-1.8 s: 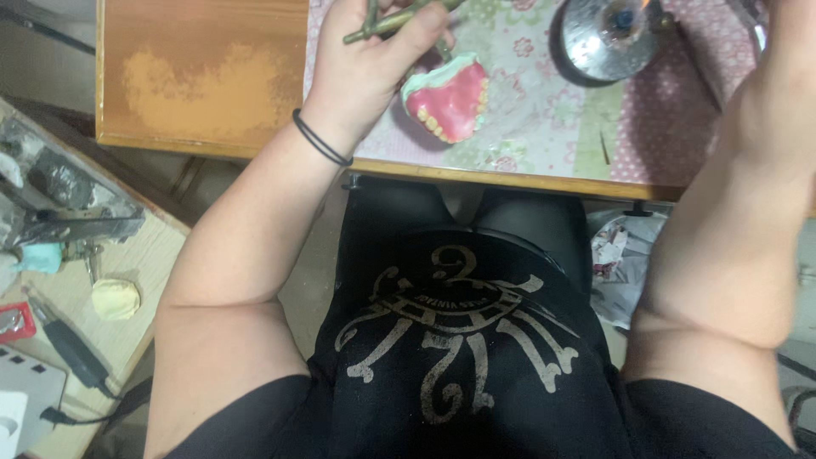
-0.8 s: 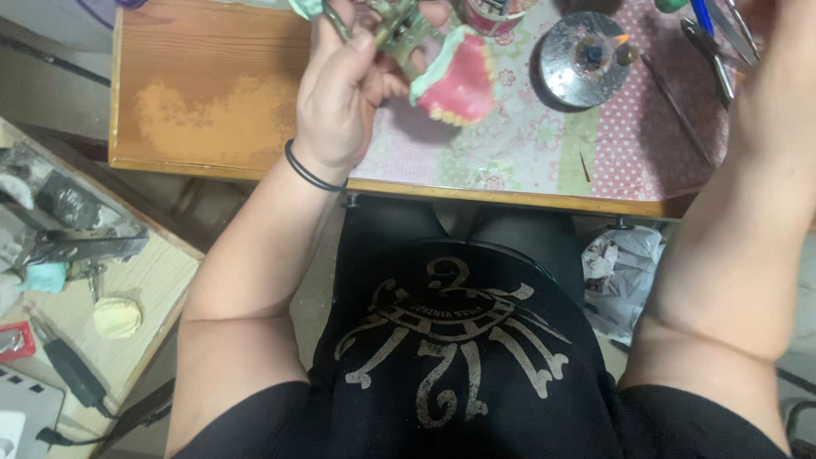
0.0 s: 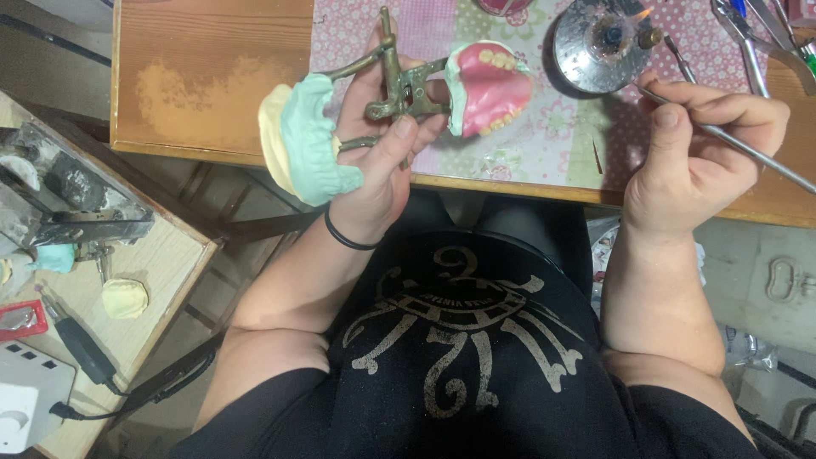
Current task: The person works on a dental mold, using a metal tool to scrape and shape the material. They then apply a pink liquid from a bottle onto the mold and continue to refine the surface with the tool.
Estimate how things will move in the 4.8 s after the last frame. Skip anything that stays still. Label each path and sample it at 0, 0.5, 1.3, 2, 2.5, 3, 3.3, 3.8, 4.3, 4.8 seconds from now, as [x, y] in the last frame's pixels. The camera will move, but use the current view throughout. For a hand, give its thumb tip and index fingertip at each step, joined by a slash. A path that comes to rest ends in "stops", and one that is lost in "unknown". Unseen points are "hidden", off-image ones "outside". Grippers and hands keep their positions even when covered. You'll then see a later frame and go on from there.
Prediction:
brass articulator with dental molds: [402, 92] [404, 103] [414, 105] [432, 99] [448, 87] [426, 87] [427, 89] [425, 89] [429, 99] [437, 104]
thin metal carving tool: [733, 143] [728, 142] [719, 142] [780, 63] [737, 70] stops
plastic bottle of pink liquid: hidden hidden hidden hidden outside outside [648, 148] [572, 141] outside outside
left hand: [413, 120]/[399, 59] [414, 131]/[380, 54] [421, 120]/[391, 48] [414, 124]/[402, 49] [418, 112]/[427, 45] [387, 99]/[422, 52] [387, 104]/[422, 55] [391, 103]/[417, 60] [382, 105]/[437, 69] [395, 123]/[445, 74]
right hand: [674, 102]/[703, 112] [667, 105]/[699, 113] [661, 107]/[689, 115] [765, 99]/[778, 95] outside outside [596, 182]/[674, 126] [522, 176]/[595, 110] [794, 134]/outside outside

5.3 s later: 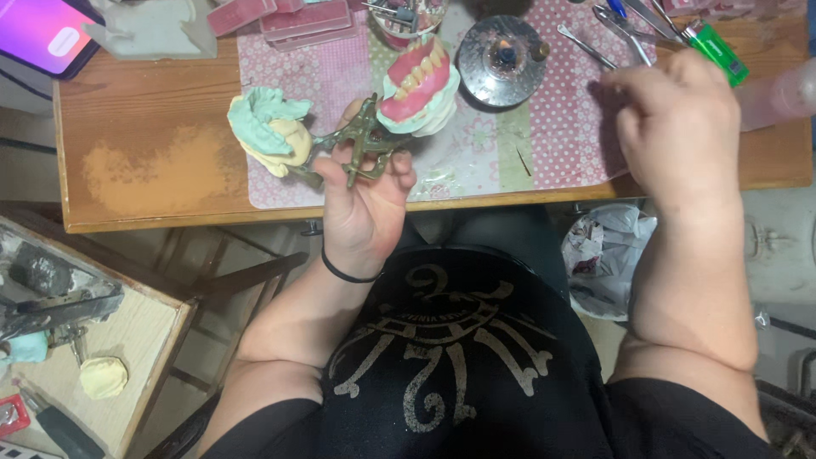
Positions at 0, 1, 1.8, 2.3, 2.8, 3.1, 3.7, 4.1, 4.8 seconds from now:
metal wax knife with dark tip: [595, 84] [604, 70] [600, 72] [597, 75] [603, 99] [544, 156] [522, 153] [520, 155] [525, 147]
left hand: [319, 164]/[359, 108] [344, 172]/[360, 110] stops
right hand: [641, 105]/[616, 80] [603, 65]/[598, 62] [604, 68]/[600, 65] [605, 66]/[595, 66] [610, 96]/[602, 82] [564, 173]/[554, 145] [534, 166]/[530, 144] [531, 170]/[531, 148] [536, 160]/[534, 139]

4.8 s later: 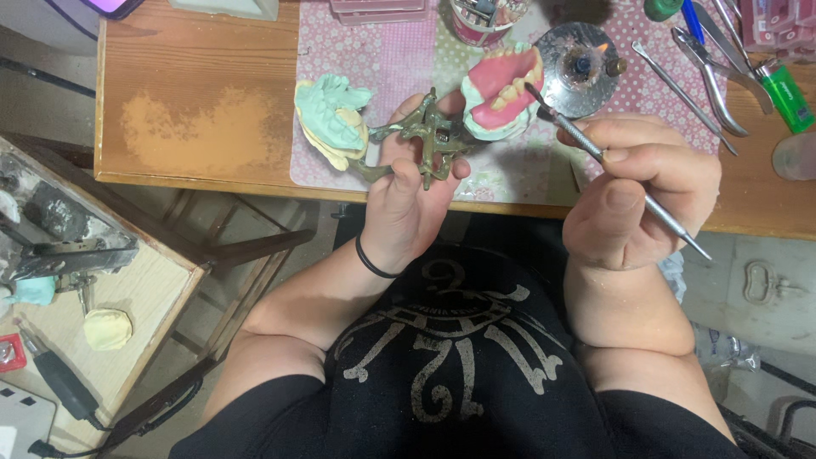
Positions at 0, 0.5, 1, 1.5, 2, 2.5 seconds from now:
metal wax knife with dark tip: [617, 170] [618, 175] [620, 177] [615, 183] [619, 177] [694, 117]
left hand: [404, 168]/[419, 102] [400, 168]/[419, 101] [402, 169]/[420, 101] [401, 170]/[421, 100] [402, 168]/[422, 100] [389, 159]/[421, 104]
right hand: [630, 186]/[623, 162] [631, 192]/[623, 167] [635, 196]/[629, 169] [627, 202]/[620, 175] [632, 198]/[626, 172] [700, 113]/[689, 103]

